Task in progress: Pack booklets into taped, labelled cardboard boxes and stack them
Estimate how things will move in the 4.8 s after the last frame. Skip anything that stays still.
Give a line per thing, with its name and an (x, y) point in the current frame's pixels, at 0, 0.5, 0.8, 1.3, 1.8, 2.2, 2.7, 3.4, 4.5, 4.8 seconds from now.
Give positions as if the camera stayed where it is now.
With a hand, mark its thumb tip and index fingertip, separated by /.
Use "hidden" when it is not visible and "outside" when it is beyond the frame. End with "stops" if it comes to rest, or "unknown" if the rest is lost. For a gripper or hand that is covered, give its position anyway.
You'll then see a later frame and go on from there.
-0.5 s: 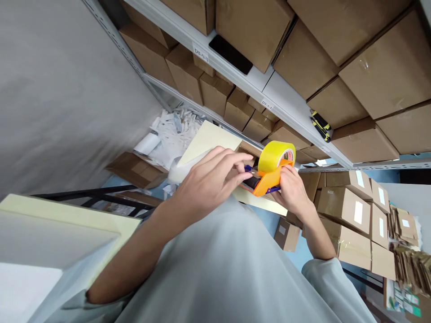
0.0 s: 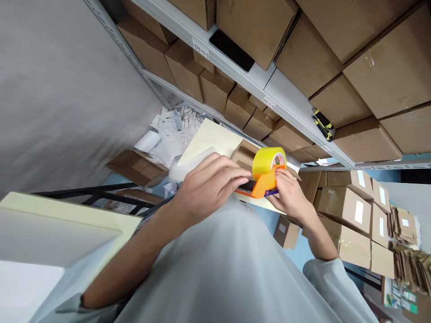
orange and blue tape dispenser with yellow tape roll: (265, 176) (251, 180) (266, 178) (267, 153) (259, 154) (255, 153) (249, 151) (248, 153) (267, 166) (277, 181)
cardboard box with white label: (245, 157) (245, 157) (245, 157) (245, 157) (245, 157) (239, 157) (244, 163) (250, 170) (258, 181) (259, 182)
left hand: (243, 177)/(249, 178) (234, 167)/(233, 172) (205, 144)/(204, 148) (206, 135)/(207, 145) (218, 145)/(220, 153) (227, 150)/(229, 157) unknown
right hand: (263, 192)/(263, 187) (247, 194)/(262, 191) (261, 182)/(278, 189) (264, 155)/(277, 167) (255, 154)/(275, 166) (248, 151)/(273, 164) (241, 151)/(266, 160) (240, 156)/(264, 163) (259, 166)/(278, 182) (272, 183)/(286, 198)

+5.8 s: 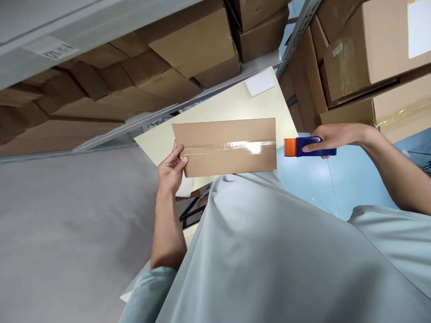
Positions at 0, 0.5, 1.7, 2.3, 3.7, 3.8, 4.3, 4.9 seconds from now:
orange and blue tape dispenser with yellow tape roll: (291, 146) (314, 138) (259, 74) outside outside stops
cardboard box with white label: (227, 147) (225, 145) (238, 147) (238, 147) (219, 141) (216, 139) (210, 140) (215, 141)
left hand: (191, 159)/(184, 145) (197, 157)/(186, 145) (174, 132)/(180, 122) (63, 48)/outside (175, 150)/(181, 152) (170, 151)/(179, 153) (196, 132)/(171, 117) (146, 149)/(182, 142)

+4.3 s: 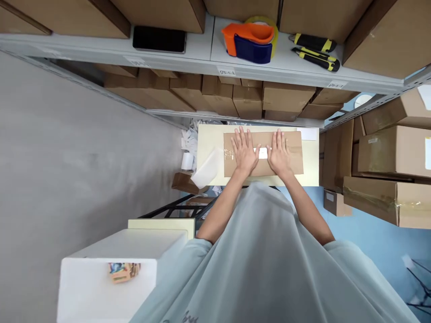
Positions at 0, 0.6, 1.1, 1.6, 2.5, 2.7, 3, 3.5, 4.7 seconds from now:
orange and blue tape dispenser with yellow tape roll: (251, 41) (251, 41) (251, 41) (251, 41) (251, 41) (251, 41) (249, 40) (251, 92) (273, 166)
cardboard box with white label: (263, 153) (264, 156) (262, 152) (259, 152) (227, 136) stops
left hand: (261, 144)/(251, 128) (219, 138)/(240, 146) (211, 141)/(225, 140) (221, 156)/(224, 150) (192, 104)/(192, 98) (196, 80)/(199, 68) (197, 84)/(205, 71) (230, 127)/(231, 120) (254, 184)/(250, 173)
right hand: (269, 145)/(275, 132) (306, 141)/(288, 149) (319, 155)/(300, 149) (291, 165)/(292, 155) (249, 131)/(268, 113) (244, 70)/(262, 43) (247, 55)/(249, 33) (240, 107)/(248, 94) (270, 185)/(269, 171)

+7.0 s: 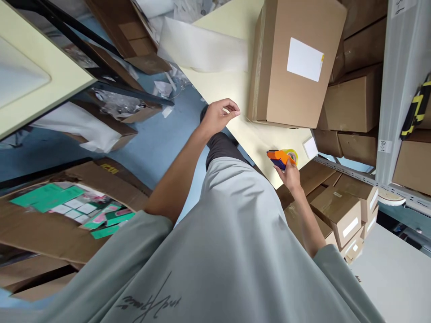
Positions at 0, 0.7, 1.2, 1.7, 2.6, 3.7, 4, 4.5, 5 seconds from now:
orange and blue tape dispenser with yellow tape roll: hidden (278, 158) (275, 160) (256, 157) (300, 161) (255, 147) (251, 146) (289, 180) (290, 154)
cardboard box with white label: (296, 61) (296, 61) (303, 64) (286, 79) (289, 85) (290, 115) (291, 112) (294, 115) (296, 114)
left hand: (243, 113)/(238, 113) (251, 103)/(245, 95) (276, 108)/(267, 108) (264, 94)/(250, 63) (282, 109)/(278, 78) (301, 140)/(306, 130) (295, 144)/(296, 140) (296, 146)/(294, 143) (278, 160)/(277, 158)

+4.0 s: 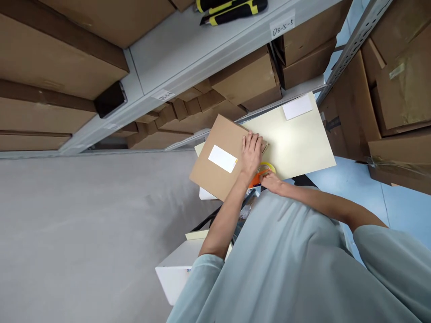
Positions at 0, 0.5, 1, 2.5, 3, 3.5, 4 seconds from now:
orange and blue tape dispenser with yellow tape roll: (262, 176) (322, 141) (287, 133) (286, 125) (268, 138) (258, 124) (146, 44)
cardboard box with white label: (226, 159) (227, 157) (228, 153) (226, 161) (226, 161) (216, 165) (201, 181)
left hand: (262, 144)/(263, 137) (263, 146)/(265, 140) (269, 171)/(271, 167) (263, 177)/(266, 172) (265, 179)/(268, 173) (261, 169)/(261, 157) (176, 92)/(145, 54)
right hand: (267, 181)/(263, 179) (318, 153)/(320, 143) (290, 142)/(288, 132) (288, 131)/(289, 127) (270, 146)/(267, 140) (256, 135)/(260, 123) (163, 64)/(165, 51)

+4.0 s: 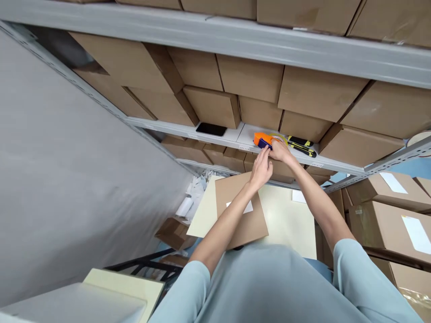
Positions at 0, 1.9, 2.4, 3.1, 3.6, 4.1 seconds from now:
cardboard box with white label: (241, 209) (257, 199) stops
left hand: (269, 162)/(271, 148) (265, 216)/(261, 205) stops

